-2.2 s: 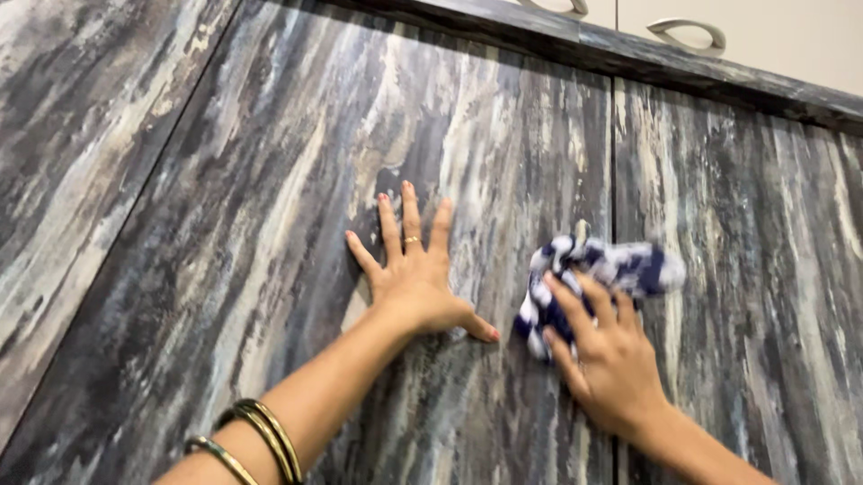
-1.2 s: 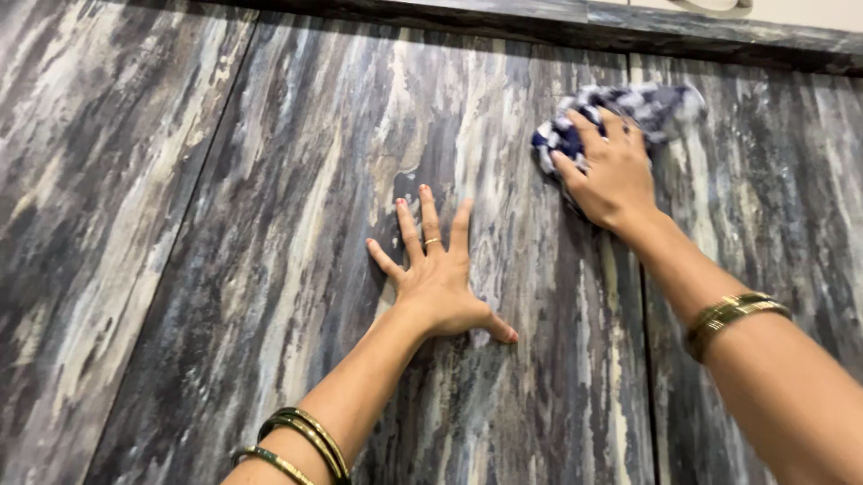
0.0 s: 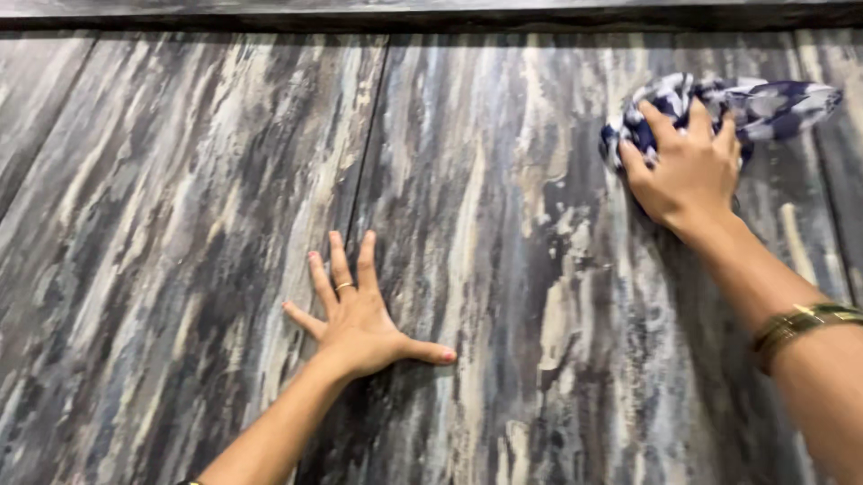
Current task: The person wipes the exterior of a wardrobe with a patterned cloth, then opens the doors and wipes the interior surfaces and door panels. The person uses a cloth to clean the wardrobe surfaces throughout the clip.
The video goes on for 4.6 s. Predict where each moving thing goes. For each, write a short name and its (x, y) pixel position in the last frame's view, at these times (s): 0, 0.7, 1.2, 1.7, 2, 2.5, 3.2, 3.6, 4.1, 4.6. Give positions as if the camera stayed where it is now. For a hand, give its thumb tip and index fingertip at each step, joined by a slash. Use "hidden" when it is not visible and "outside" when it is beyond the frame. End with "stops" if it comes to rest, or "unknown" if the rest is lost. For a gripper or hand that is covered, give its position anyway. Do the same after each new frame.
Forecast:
navy and white floral cloth: (704, 116) (381, 165) (477, 136) (645, 157) (587, 199) (808, 206) (793, 194) (818, 477) (761, 470) (718, 272)
left hand: (448, 358)/(358, 232) (438, 347)/(306, 261) (436, 347)/(292, 279) (436, 350)/(337, 221) (438, 349)/(363, 220) (517, 418)/(507, 312) (692, 477)/(670, 282) (695, 474)/(675, 283) (686, 449)/(651, 272) (627, 356)/(587, 266)
right hand: (616, 145)/(635, 99) (346, 228)/(333, 184) (403, 167)/(425, 116) (579, 168)/(628, 135) (522, 243)/(543, 201) (716, 238)/(756, 192) (741, 238)/(777, 181) outside/(808, 412) outside/(699, 474) (666, 323)/(655, 272)

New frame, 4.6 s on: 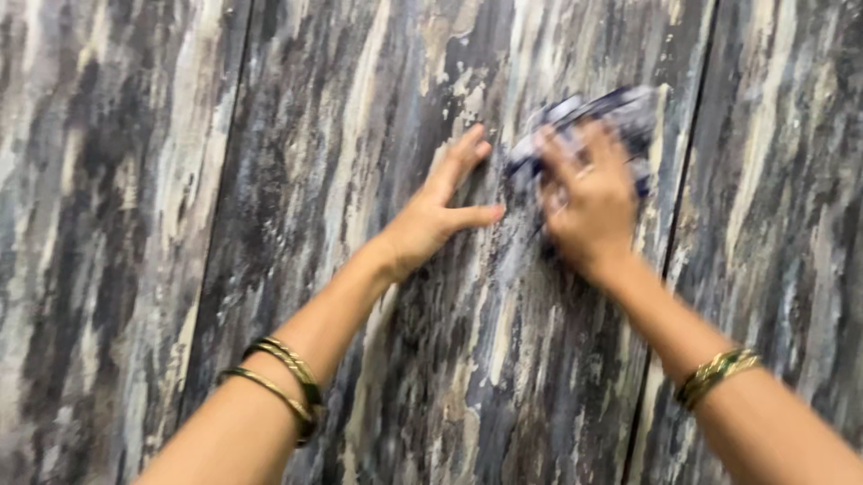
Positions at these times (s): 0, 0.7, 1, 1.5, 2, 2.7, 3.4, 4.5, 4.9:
navy and white floral cloth: (588, 141) (381, 158) (349, 120) (227, 255) (233, 298) (236, 309) (354, 253) (624, 337) (606, 354)
left hand: (491, 208)/(479, 129) (265, 339)/(212, 188) (267, 339)/(203, 190) (251, 333)/(166, 193) (222, 359)/(175, 204) (194, 379)/(181, 219) (251, 380)/(217, 249) (513, 480)/(511, 340) (517, 481)/(510, 337)
right hand: (540, 187)/(538, 140) (344, 217)/(342, 168) (314, 181)/(302, 116) (236, 264)/(219, 246) (262, 321)/(241, 316) (266, 332)/(259, 331) (318, 296)/(332, 252) (585, 363)/(618, 323) (566, 387)/(598, 334)

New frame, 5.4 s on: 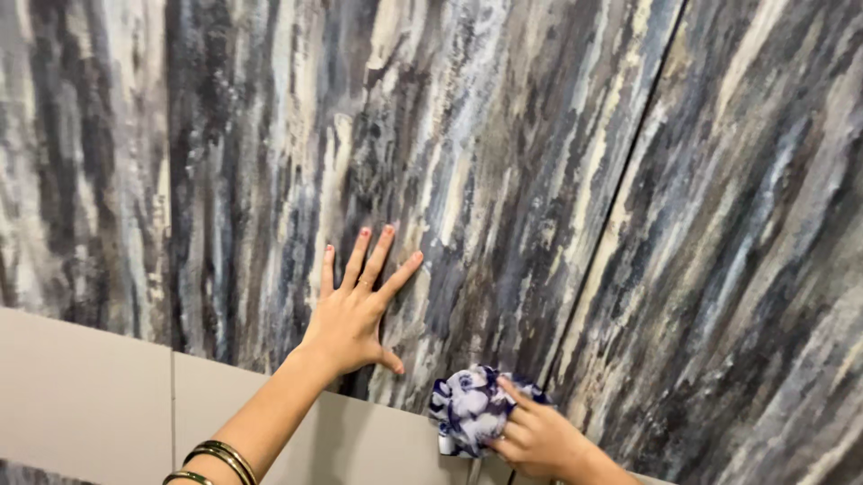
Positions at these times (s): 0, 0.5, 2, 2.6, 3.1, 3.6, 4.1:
navy and white floral cloth: (480, 407) (462, 225) (277, 210) (240, 99) (218, 266) (201, 408) (443, 367)
left hand: (405, 377)/(424, 247) (386, 383)/(374, 259) (227, 359)/(175, 241) (202, 372)/(158, 256) (159, 375)/(164, 267) (160, 362)/(161, 262) (173, 383)/(164, 264)
right hand: (487, 424)/(461, 404) (431, 275)/(429, 235) (280, 246)/(247, 221) (214, 153)/(195, 109) (239, 301)/(242, 298) (217, 420)/(212, 421) (411, 356)/(442, 341)

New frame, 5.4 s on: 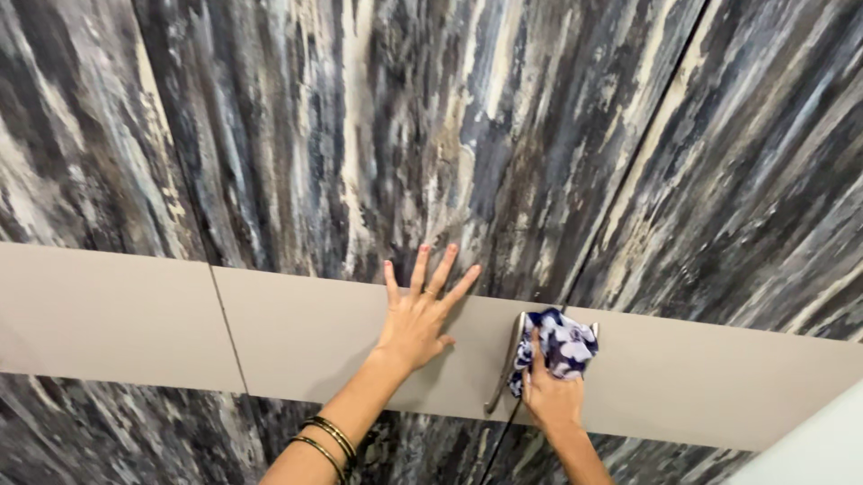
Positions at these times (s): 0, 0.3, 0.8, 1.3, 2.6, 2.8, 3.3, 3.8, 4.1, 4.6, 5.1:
navy and white floral cloth: (554, 348) (571, 265) (546, 349) (514, 415) (504, 425) (526, 393) (523, 422) (509, 305) (454, 428) (427, 306) (418, 274)
left hand: (453, 348)/(476, 270) (456, 352)/(471, 275) (456, 360)/(468, 283) (454, 361)/(466, 283) (457, 360)/(469, 287) (456, 361)/(467, 288) (455, 362)/(466, 290) (419, 351)/(457, 295) (319, 343)/(376, 288) (261, 350)/(299, 281) (220, 344)/(215, 270)
right hand: (526, 359)/(538, 318) (541, 298)/(564, 261) (518, 377)/(526, 344) (514, 442)/(498, 414) (497, 454)/(482, 416) (542, 416)/(536, 381) (515, 447)/(503, 421) (490, 347)/(474, 318) (444, 438)/(416, 432) (415, 331)/(397, 329) (402, 318)/(402, 310)

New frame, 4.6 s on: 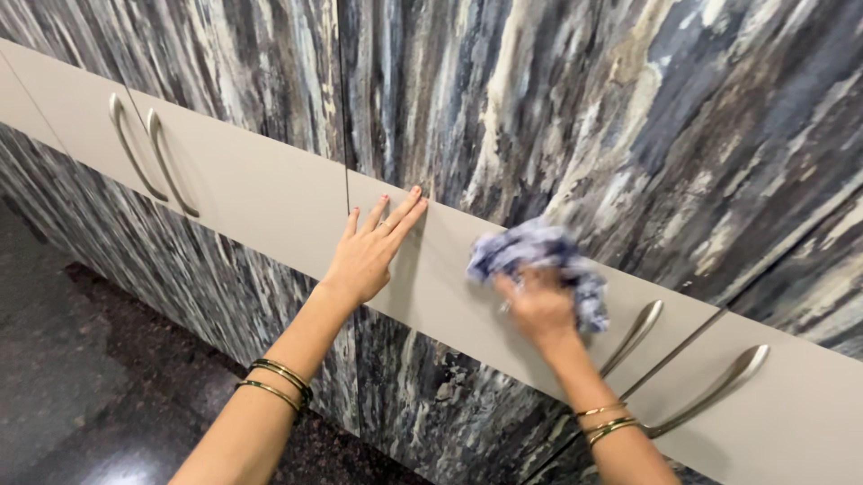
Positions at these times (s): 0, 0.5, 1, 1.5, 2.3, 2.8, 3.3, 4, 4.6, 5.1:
navy and white floral cloth: (539, 267) (539, 231) (435, 341) (406, 199) (396, 246) (403, 263) (475, 249) (567, 291) (554, 367) (533, 421)
left hand: (372, 258)/(419, 202) (341, 244)/(351, 175) (353, 248)/(369, 182) (320, 232)/(333, 171) (302, 229)/(327, 181) (311, 235)/(323, 177) (321, 244)/(329, 183) (391, 292)/(429, 251) (463, 316)/(521, 281) (494, 327)/(559, 298)
right hand: (519, 289)/(501, 280) (509, 273)/(511, 264) (441, 346)/(431, 333) (402, 224)/(379, 208) (384, 269)/(371, 254) (389, 298)/(380, 283) (461, 280)/(456, 266) (556, 333)/(552, 319) (540, 396)/(544, 367) (545, 443)/(533, 429)

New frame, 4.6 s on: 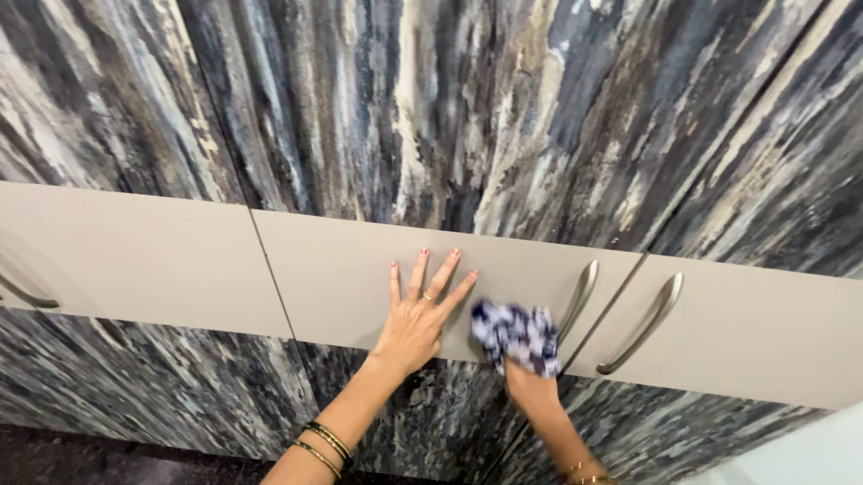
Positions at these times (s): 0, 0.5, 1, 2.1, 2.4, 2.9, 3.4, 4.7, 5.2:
navy and white floral cloth: (515, 335) (509, 389) (666, 250) (305, 315) (368, 356) (539, 369) (330, 371) outside outside
left hand: (426, 321)/(474, 272) (459, 322)/(513, 277) (473, 324)/(514, 279) (236, 343)/(276, 281) (204, 351)/(238, 298) (319, 364)/(343, 341) (297, 379)/(289, 349) outside/(13, 282) outside
right hand: (510, 367)/(507, 338) (525, 405)/(511, 397) (626, 301)/(644, 271) (312, 309)/(294, 301) (380, 334)/(370, 323) (522, 358)/(523, 344) (373, 399)/(369, 371) (84, 360)/(27, 327) outside

